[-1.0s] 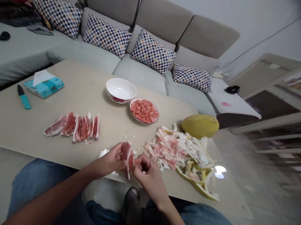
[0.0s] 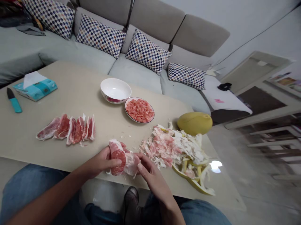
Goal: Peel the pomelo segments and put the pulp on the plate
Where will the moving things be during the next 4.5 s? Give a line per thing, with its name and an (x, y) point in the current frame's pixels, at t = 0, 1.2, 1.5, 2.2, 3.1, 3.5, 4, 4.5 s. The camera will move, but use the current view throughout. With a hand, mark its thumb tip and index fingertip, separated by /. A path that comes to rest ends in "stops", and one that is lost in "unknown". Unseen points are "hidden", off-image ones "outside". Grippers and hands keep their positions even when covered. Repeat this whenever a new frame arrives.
pink pomelo segment: (118, 157) (112, 146) (113, 147) (114, 148) (120, 166) (119, 166) (121, 165) (118, 172)
thin pomelo membrane piece: (132, 164) (162, 160) (160, 153) (166, 152) hidden hidden hidden hidden
left hand: (122, 161)/(124, 147) (113, 144)/(114, 136) (114, 147)/(116, 132) (118, 151)/(118, 140) (126, 158)/(127, 157) (126, 158)/(127, 155) (126, 162)/(127, 156) (122, 159)/(129, 161)
right hand: (136, 163)/(132, 159) (166, 159)/(166, 159) (165, 158)/(167, 150) unknown

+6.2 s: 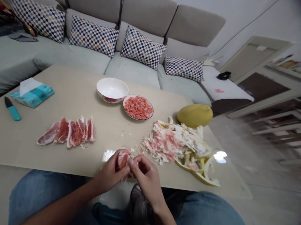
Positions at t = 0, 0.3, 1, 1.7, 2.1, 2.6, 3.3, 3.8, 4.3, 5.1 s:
pink pomelo segment: (124, 162) (123, 163) (121, 157) (120, 159) (120, 161) (122, 158) (119, 157) (119, 159) (119, 160) (122, 156)
thin pomelo membrane piece: (130, 162) (131, 163) (134, 159) (134, 166) (134, 168) (134, 165) (132, 164) (132, 167) (133, 166) (135, 166)
left hand: (131, 164)/(131, 155) (127, 160)/(130, 156) (128, 158)/(127, 151) (124, 159)/(126, 156) (123, 160)/(127, 157) (123, 157)/(128, 151) (127, 158)/(124, 150) (127, 160)/(124, 145) (128, 160)/(125, 146) (128, 162)/(127, 144)
right hand: (131, 160)/(134, 167) (136, 160)/(137, 170) (135, 159)/(138, 157) (139, 164)/(138, 165) (141, 165)/(139, 165) (135, 172)/(134, 162) (128, 163)/(131, 168) (130, 164)/(135, 171) (132, 163)/(137, 171) (124, 173)/(126, 178)

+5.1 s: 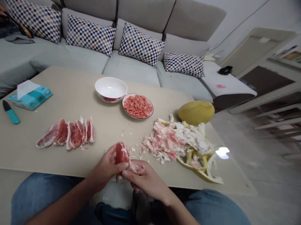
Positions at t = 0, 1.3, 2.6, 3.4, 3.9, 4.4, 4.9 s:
pink pomelo segment: (121, 157) (121, 168) (126, 171) (142, 161) (137, 101) (148, 130) (147, 163)
thin pomelo membrane piece: (135, 167) (134, 170) (141, 174) (178, 170) (172, 149) (174, 143) hidden
left hand: (128, 163)/(126, 145) (127, 171)/(129, 158) (133, 171)/(140, 169) (158, 153)/(153, 154) (153, 93)/(149, 92) (154, 105)/(158, 115) (151, 127)/(163, 132)
right hand: (123, 175)/(126, 179) (127, 178)/(125, 190) (140, 186)/(148, 191) (181, 180)/(187, 178) (178, 157)/(179, 158) (183, 144)/(179, 150) (167, 162)/(166, 146)

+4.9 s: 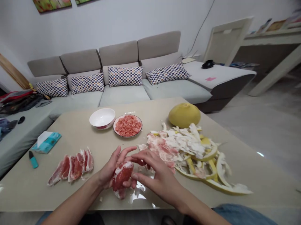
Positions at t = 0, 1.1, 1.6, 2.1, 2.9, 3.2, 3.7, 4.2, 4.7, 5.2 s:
pink pomelo segment: (122, 179) (114, 185) (117, 194) (116, 191) (119, 188) (118, 187) (116, 183) (118, 180) (115, 183) (117, 184)
left hand: (121, 145)/(137, 146) (114, 166)/(118, 161) (121, 173)/(126, 172) (122, 178)/(125, 169) (128, 199)/(128, 180) (129, 200)/(122, 179) (125, 191)/(124, 176) (120, 182)/(123, 175) (116, 173)/(120, 172) (117, 174)/(122, 173)
right hand: (133, 173)/(129, 159) (122, 173)/(118, 172) (131, 172)/(129, 177) (128, 173)/(126, 169) (126, 173)/(127, 177) (121, 172)/(126, 177) (125, 169)/(128, 173) (128, 165)/(131, 170) (128, 164)/(131, 169) (125, 174)/(128, 179)

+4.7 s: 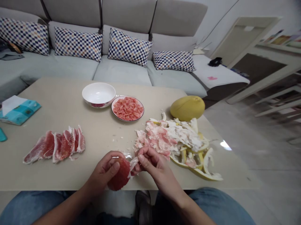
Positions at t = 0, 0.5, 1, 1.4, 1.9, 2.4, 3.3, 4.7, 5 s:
pink pomelo segment: (119, 173) (120, 173) (118, 169) (118, 168) (119, 170) (118, 167) (120, 169) (115, 168) (117, 171)
left hand: (120, 162)/(123, 159) (121, 163)/(124, 160) (117, 157)/(120, 155) (118, 158)/(120, 153) (117, 157)/(119, 153) (116, 156)/(118, 151) (118, 154)/(120, 153) (120, 162)/(122, 159) (120, 166)/(126, 157)
right hand: (139, 155)/(140, 159) (131, 163)/(132, 169) (132, 162)/(132, 163) (124, 171)/(131, 167) (132, 161)/(131, 166) (136, 160)/(129, 162) (134, 163)/(132, 167) (139, 156)/(139, 166) (145, 150)/(142, 150)

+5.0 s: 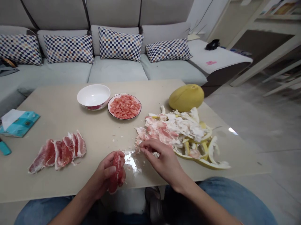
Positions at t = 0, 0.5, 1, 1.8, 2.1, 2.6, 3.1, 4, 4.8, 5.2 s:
pink pomelo segment: (116, 173) (119, 170) (121, 173) (124, 178) (123, 179) (119, 172) (118, 172) (124, 179) (114, 173) (112, 171)
left hand: (117, 167)/(124, 158) (124, 184)/(125, 160) unknown
right hand: (143, 148)/(140, 148) (145, 146)/(142, 145) (135, 159)/(132, 160) (137, 168)/(136, 174) (139, 164)/(138, 170) (147, 144)/(143, 142) (127, 166)/(125, 164) (133, 174)/(134, 179) (148, 150)/(141, 150) (147, 147)/(140, 143)

